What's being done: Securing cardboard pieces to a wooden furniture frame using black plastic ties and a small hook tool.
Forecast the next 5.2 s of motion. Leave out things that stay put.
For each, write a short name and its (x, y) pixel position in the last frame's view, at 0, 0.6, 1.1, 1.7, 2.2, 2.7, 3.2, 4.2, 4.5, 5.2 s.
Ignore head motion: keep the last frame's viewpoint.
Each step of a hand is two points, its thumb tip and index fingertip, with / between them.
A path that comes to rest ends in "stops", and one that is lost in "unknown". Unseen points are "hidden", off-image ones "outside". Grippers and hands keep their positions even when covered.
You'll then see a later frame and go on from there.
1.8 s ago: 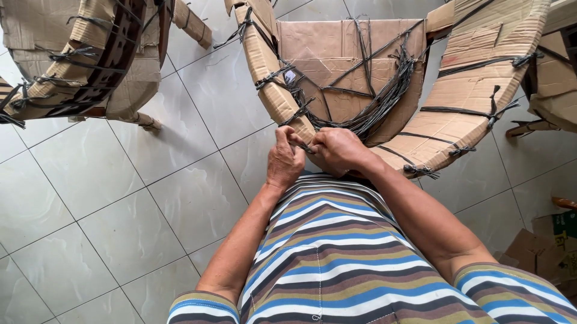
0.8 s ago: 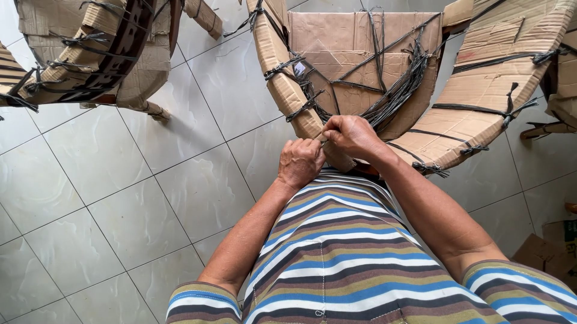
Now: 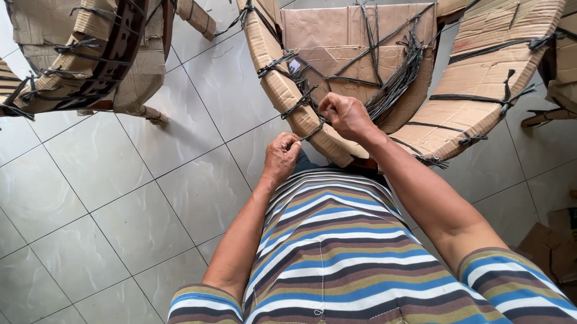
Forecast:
black plastic tie: (314, 132) (329, 128) (320, 123) (314, 120) (305, 121) (305, 116) (314, 122) (318, 130) stops
left hand: (299, 144)/(300, 150) (321, 130)/(320, 126) (322, 128)/(323, 127) (322, 128)/(323, 128) (309, 122)/(311, 119) (310, 137)/(303, 122) (312, 134)/(312, 128) (308, 143)/(305, 144) (310, 142)/(308, 138) (350, 106)/(343, 112)
right hand: (324, 116)/(321, 113) (343, 121)/(345, 130) (327, 108)/(316, 105) (315, 121)/(313, 120) (314, 129)/(315, 125) (314, 127)/(309, 126) (317, 130)/(318, 132) (323, 118)/(328, 122) (332, 122)/(332, 123) (382, 105)/(377, 102)

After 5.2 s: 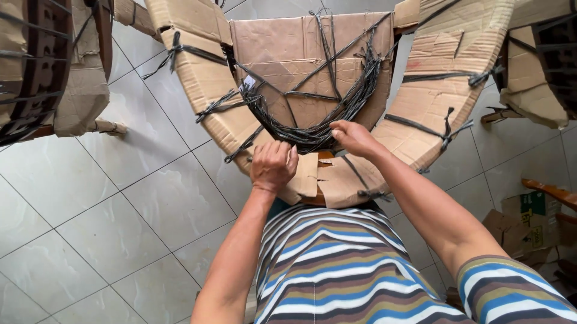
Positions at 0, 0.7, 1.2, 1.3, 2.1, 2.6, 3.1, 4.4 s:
black plastic tie: hidden hidden (345, 104) (350, 86) (321, 188) (298, 205) (315, 196) (327, 121)
left hand: (294, 148)/(287, 153) (291, 149)/(287, 147) (291, 148)/(288, 146) (292, 148)/(289, 146) (309, 162)/(321, 169) (211, 184)/(236, 191) (193, 206)/(218, 205) (259, 195)/(270, 193)
right hand: (333, 134)/(329, 127) (331, 117)/(339, 110) (331, 115)/(338, 109) (327, 111)/(334, 104) (335, 207)/(330, 196) (353, 199)/(351, 207) (436, 174)/(432, 185) (354, 118)/(351, 121)

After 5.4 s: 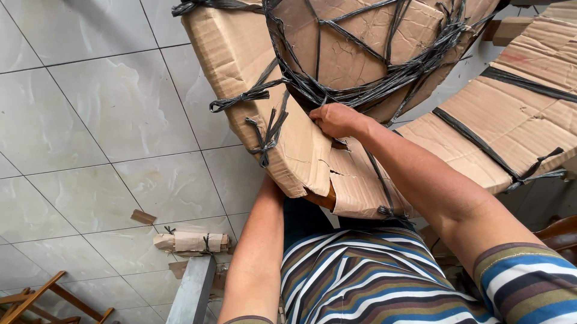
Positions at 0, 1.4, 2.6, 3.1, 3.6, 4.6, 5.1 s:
black plastic tie: (319, 112) (329, 221) (315, 248) (291, 234) (270, 217) (300, 231) (304, 226)
left hand: (282, 155)/(285, 158) (295, 242)/(299, 248) (311, 249)/(317, 246) (298, 230)/(302, 229) (287, 204)/(295, 213) (295, 247)/(289, 239) (295, 237)/(291, 240)
right hand: (313, 121)/(306, 121) (339, 257)/(343, 253) (330, 240)/(317, 221) (313, 227)/(316, 227) (303, 235)/(304, 234) (310, 231)/(316, 231) (318, 214)/(323, 214)

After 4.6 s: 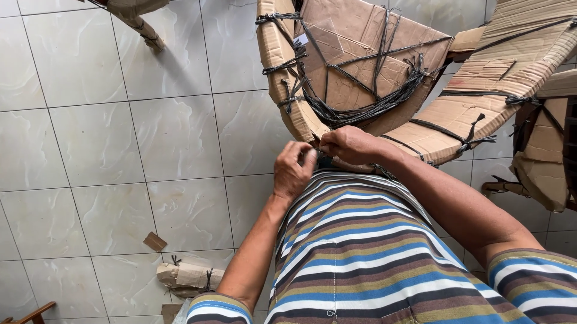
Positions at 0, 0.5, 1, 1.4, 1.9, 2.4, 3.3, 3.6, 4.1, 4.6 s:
black plastic tie: (317, 145) (320, 145) (324, 145) (325, 146) (330, 138) (326, 142) (332, 140) stops
left hand: (313, 151)/(310, 147) (313, 153)/(309, 161) (298, 168)/(295, 177) (273, 173)/(270, 167) (316, 146)/(326, 158) (287, 146)/(301, 151) (311, 150)/(312, 163) (301, 143)/(305, 157) (272, 142)/(279, 153) (323, 155)/(321, 154)
right hand: (324, 150)/(328, 153) (330, 133)/(334, 134) (343, 130)/(347, 132) (344, 126)/(346, 130) (343, 126)/(344, 131) (344, 126)/(345, 131) (344, 122)/(344, 127) stops

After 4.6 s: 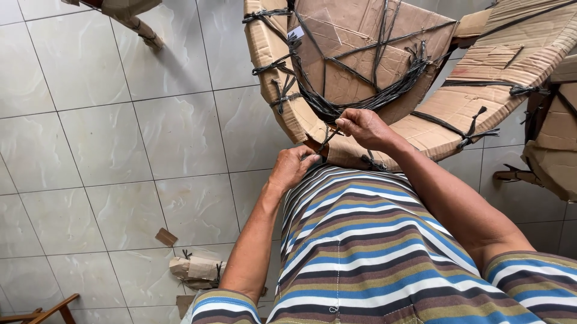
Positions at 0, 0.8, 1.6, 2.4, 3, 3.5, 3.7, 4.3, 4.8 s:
left hand: (317, 155)/(315, 155) (318, 128)/(322, 129) (326, 134)/(327, 137) (313, 136)/(318, 145) (315, 137)/(317, 142) (313, 151)/(312, 137) (315, 146)/(308, 137) stops
right hand: (337, 121)/(339, 129) (336, 123)/(339, 131) (320, 140)/(321, 128) (333, 146)/(329, 143) (327, 156)/(324, 151) (329, 151)/(318, 150) (331, 152)/(319, 150) (330, 151)/(323, 153) (322, 149)/(319, 138)

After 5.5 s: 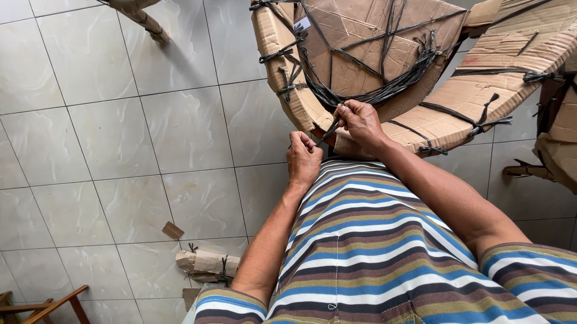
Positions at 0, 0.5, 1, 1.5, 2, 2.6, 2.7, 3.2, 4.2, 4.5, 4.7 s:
black plastic tie: hidden hidden hidden hidden hidden (342, 68) (339, 53) (336, 72) (334, 89) (340, 99) (359, 99)
left hand: (312, 150)/(306, 142) (300, 133)/(286, 127) (298, 101)/(268, 92) (297, 104)/(266, 97) (299, 99)/(268, 93) (301, 97)/(271, 92) (302, 97)/(271, 91) (317, 113)/(306, 81) (183, 47)/(192, 68) (176, 58)/(181, 69) (251, 62)/(247, 50)
right hand: (338, 105)/(333, 114) (365, 82)/(364, 83) (405, 71)/(402, 70) (375, 88)/(374, 84) (357, 99)/(358, 94) (362, 73)/(364, 72) (366, 64)/(365, 61) (354, 105)/(355, 94) (460, 107)/(456, 106) (489, 122)/(486, 122) (458, 136)/(456, 130)

